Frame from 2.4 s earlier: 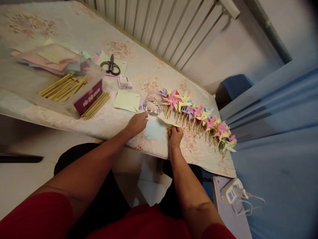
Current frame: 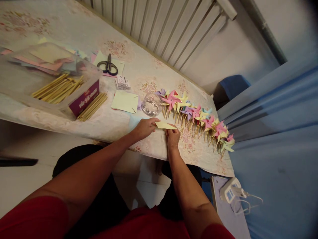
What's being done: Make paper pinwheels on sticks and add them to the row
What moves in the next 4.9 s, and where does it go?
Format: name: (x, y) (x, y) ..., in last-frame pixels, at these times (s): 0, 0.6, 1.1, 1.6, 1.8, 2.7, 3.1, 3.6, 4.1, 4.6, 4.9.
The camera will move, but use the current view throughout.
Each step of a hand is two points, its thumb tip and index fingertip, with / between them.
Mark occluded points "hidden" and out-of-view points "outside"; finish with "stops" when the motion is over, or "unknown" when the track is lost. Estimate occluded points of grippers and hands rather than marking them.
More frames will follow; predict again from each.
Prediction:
yellow paper square: (165, 125) (159, 131) stops
left hand: (153, 128)/(159, 122) (150, 132)/(155, 132) (150, 132)/(153, 133) (153, 130)/(153, 129) (153, 129)/(154, 129) (149, 126)/(150, 116) (149, 126)/(149, 116) (149, 126)/(149, 116) (149, 126)/(149, 117) (149, 126)/(150, 118) (150, 127)/(152, 120)

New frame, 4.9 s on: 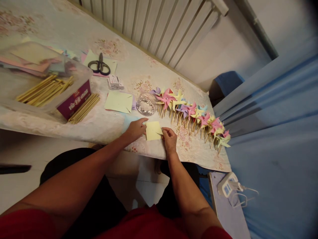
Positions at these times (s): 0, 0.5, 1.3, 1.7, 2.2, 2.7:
yellow paper square: (154, 130) (153, 130) (150, 123) (149, 124) (151, 125) (155, 108)
left hand: (145, 127)/(148, 119) (144, 127)/(143, 117) (149, 125)/(151, 121) (147, 123)/(150, 121) (149, 125)/(151, 123) (146, 118)/(146, 122)
right hand: (164, 130)/(162, 129) (161, 131)/(162, 127) (160, 125)/(163, 123) (155, 127)/(157, 124) (154, 129)/(154, 127) (159, 114)/(160, 113)

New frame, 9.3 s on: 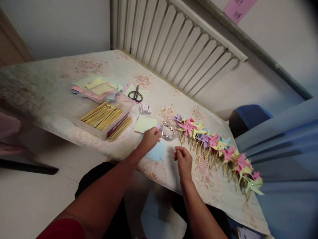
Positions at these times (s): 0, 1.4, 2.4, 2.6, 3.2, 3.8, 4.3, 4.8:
light blue paper square: (157, 151) (166, 147) (174, 150) (174, 150) (173, 150) (174, 148) (178, 145) (179, 150)
left hand: (160, 134)/(160, 136) (163, 144)/(162, 137) (172, 145)/(170, 145) (172, 143)/(169, 146) (169, 143)/(168, 146) (170, 145)/(170, 142) (173, 143)/(173, 139) (176, 148)/(177, 143)
right hand: (177, 149)/(175, 149) (178, 155)/(173, 153) (178, 155)/(176, 161) (178, 155)/(175, 160) (178, 155)/(177, 162) (177, 155)/(177, 162) (177, 155)/(174, 160) (178, 155)/(173, 156)

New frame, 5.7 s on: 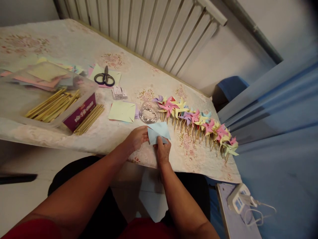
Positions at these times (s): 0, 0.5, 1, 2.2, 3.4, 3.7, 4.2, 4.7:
left hand: (153, 129)/(153, 129) (155, 132)/(154, 134) (157, 135)/(157, 136) stops

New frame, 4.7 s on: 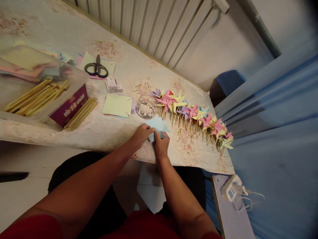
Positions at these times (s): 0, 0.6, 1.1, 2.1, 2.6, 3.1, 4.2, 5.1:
light blue paper square: (158, 128) (157, 128) (158, 128) (162, 127) (168, 126) stops
left hand: (155, 129)/(153, 131) (156, 130)/(153, 132) (156, 131)/(155, 133) (161, 130)/(160, 130) (169, 129)/(166, 135) (167, 130)/(165, 134) unknown
right hand: (155, 131)/(154, 133) (156, 131)/(154, 133) (157, 131)/(156, 129) (164, 142)/(163, 135) (170, 134)/(167, 135) (170, 132)/(169, 135) stops

